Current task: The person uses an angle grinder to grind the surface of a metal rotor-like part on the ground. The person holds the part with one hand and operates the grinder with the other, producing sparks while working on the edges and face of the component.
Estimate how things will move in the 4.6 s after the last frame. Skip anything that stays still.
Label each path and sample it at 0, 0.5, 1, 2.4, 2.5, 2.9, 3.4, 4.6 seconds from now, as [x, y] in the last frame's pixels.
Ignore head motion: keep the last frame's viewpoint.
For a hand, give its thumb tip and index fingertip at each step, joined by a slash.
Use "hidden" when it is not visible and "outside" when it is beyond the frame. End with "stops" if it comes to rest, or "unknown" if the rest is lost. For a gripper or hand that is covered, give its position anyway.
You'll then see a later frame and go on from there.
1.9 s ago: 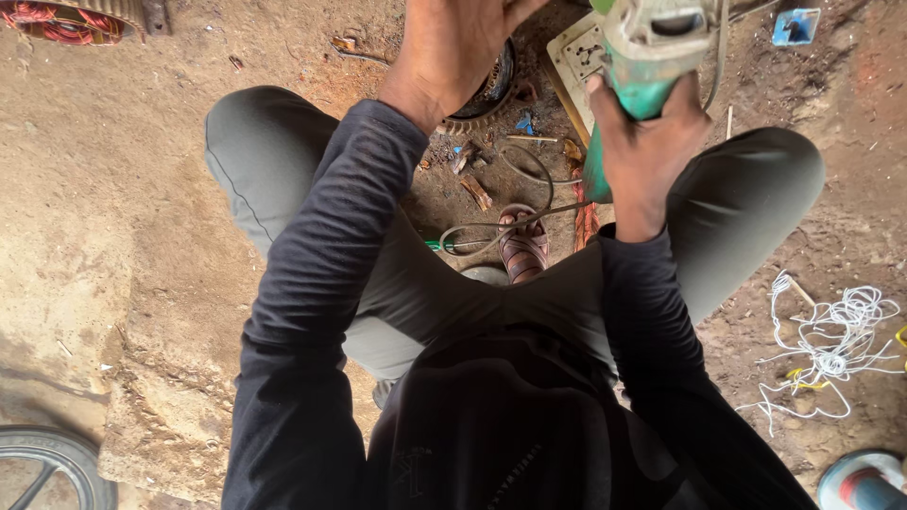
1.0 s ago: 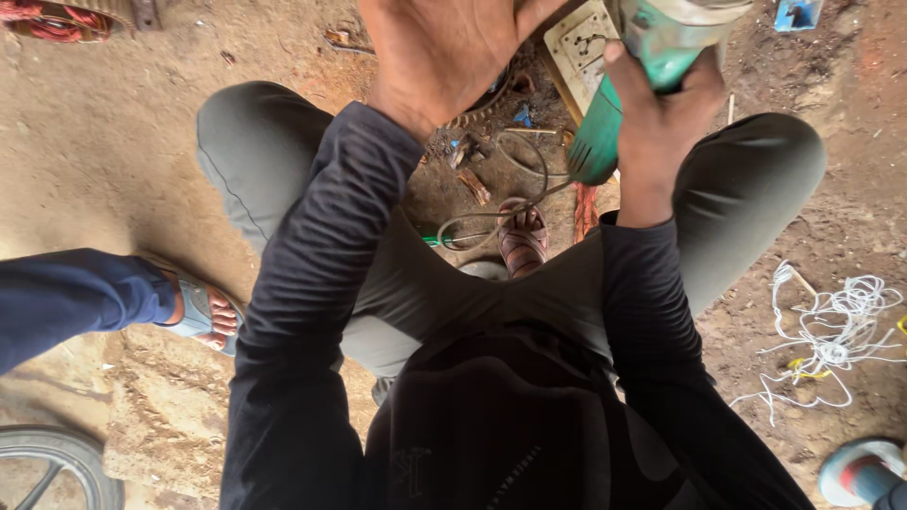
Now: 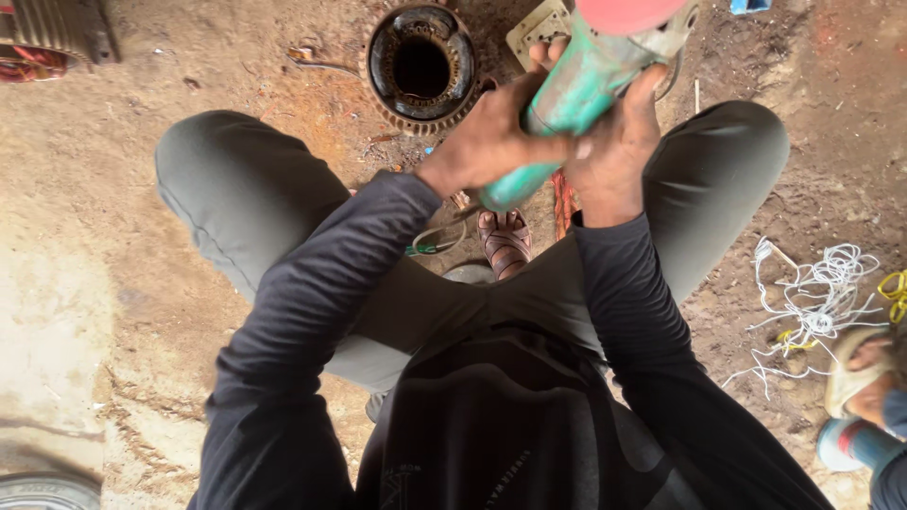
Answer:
green angle grinder: [574, 89] [563, 100] [533, 128] [525, 122] [529, 116] [502, 117] [510, 137] [546, 165]
left hand: [575, 150]/[556, 87] [571, 162]/[579, 101] [532, 92]/[564, 94] [545, 104]/[557, 93] [541, 108]/[553, 93] [508, 130]/[523, 124] [522, 106]/[532, 118] [533, 190]/[575, 155]
right hand: [670, 79]/[583, 35] [627, 81]/[611, 27] [857, 69]/outside [710, 68]/[695, 86] [715, 68]/[703, 96] [790, 101]/[757, 44] [741, 84]/[774, 55] [587, 54]/[575, 26]

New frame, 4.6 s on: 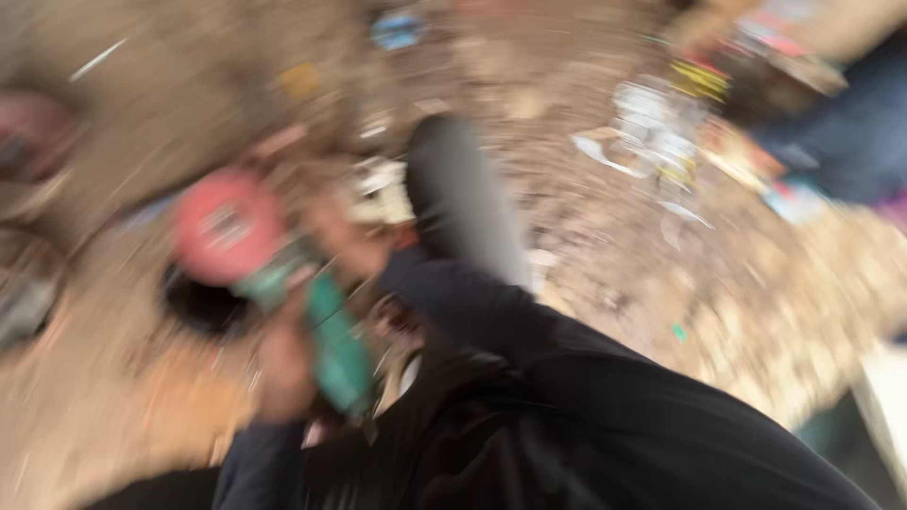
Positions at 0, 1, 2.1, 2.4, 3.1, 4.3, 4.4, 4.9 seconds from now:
green angle grinder: [300, 288] [257, 317] [270, 276] [299, 268] [285, 260] [234, 246] [235, 245] [228, 284]
left hand: [310, 310]/[313, 261] [284, 309]/[281, 283] [303, 283]/[243, 258] [337, 281]/[275, 254] [325, 272]/[264, 254] [285, 252]/[231, 260] [283, 254]/[235, 258] [272, 281]/[219, 283]
right hand: [266, 192]/[249, 179] [248, 269]/[254, 301] [264, 131]/[242, 71] [217, 81]/[211, 48] [220, 191]/[158, 123] [265, 170]/[234, 156] [278, 92]/[281, 118] [373, 127]/[178, 129]

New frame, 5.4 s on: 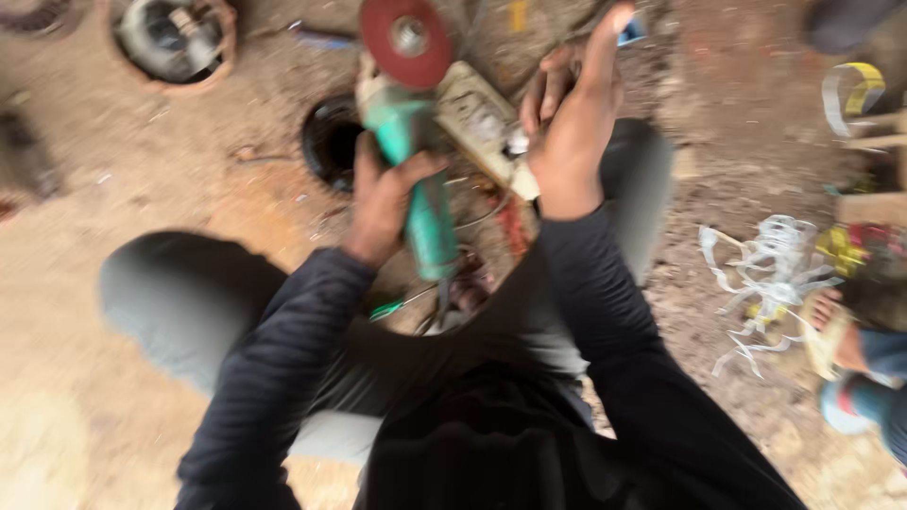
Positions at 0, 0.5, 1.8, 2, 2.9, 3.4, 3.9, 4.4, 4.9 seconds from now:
green angle grinder: [407, 142] [426, 157] [417, 158] [427, 162] [407, 142] [401, 102] [370, 62] [404, 56] [378, 33]
left hand: [429, 162]/[400, 135] [434, 171]/[434, 134] [456, 215]/[439, 130] [460, 219]/[444, 133] [422, 179]/[435, 159] [411, 127]/[396, 90] [404, 65]/[375, 57] [436, 73]/[384, 44] [386, 45]/[354, 1]
right hand: [608, 27]/[559, 66] [440, 151]/[405, 116] outside [590, 23]/[596, 4] [455, 69]/outside [445, 3]/[377, 44] [430, 154]/[420, 117] [437, 54]/[409, 46] [458, 110]/[428, 114]

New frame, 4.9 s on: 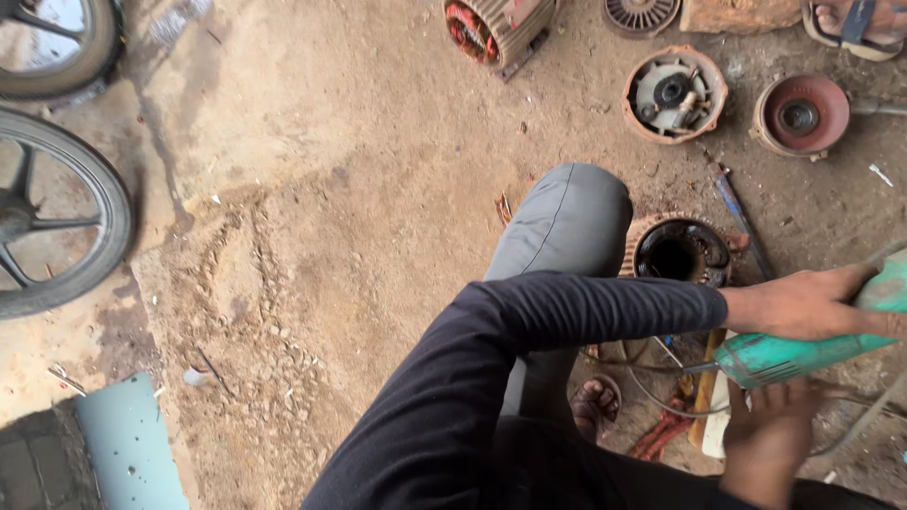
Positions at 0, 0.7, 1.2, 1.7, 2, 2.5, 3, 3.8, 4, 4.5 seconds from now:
green angle grinder: [876, 305] [885, 315] [881, 318] [825, 334] [853, 350] [812, 378] [733, 361] [805, 393] [760, 364] [770, 349]
left hand: [898, 324]/[875, 272] [905, 316]/[884, 280] [895, 344]/[863, 309] [820, 337]/[831, 330] [868, 374]/[887, 334] [787, 415]/[793, 383] [692, 417]/[703, 354] [774, 437]/[765, 355] [782, 408]/[734, 358] [797, 380]/[772, 352]
right hand: [832, 390]/[788, 353] [735, 384]/[742, 368] [749, 366]/[781, 347] outside outside [876, 401]/[835, 354] [770, 368]/[745, 345] [769, 396]/[785, 368] [724, 376]/[735, 371] [725, 366]/[749, 368]

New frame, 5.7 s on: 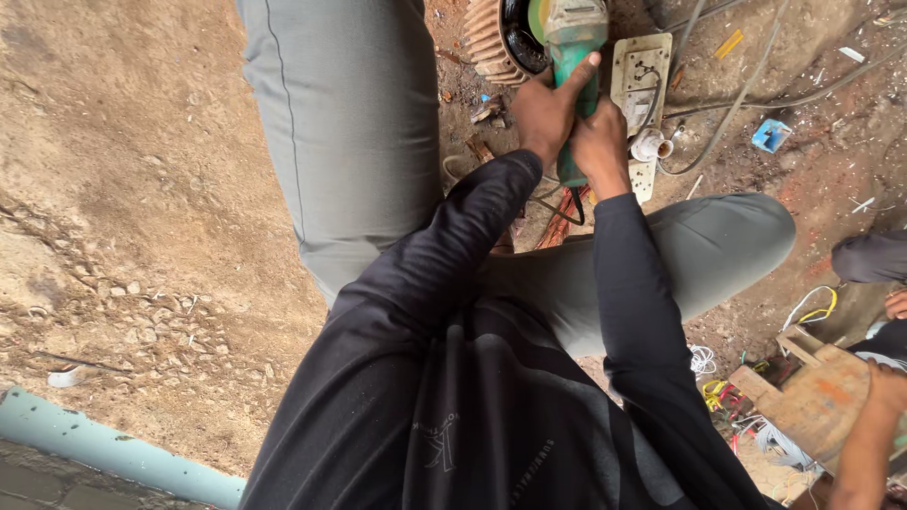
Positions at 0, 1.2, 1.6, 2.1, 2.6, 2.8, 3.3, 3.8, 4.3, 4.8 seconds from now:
left hand: [593, 63]/[577, 78] [585, 59]/[574, 82] [584, 59]/[575, 92] [581, 60]/[575, 90] [590, 66]/[579, 90] [600, 66]/[587, 75] [570, 54]/[552, 71] [564, 51]/[577, 80] [561, 55]/[581, 86] [559, 52]/[584, 89]

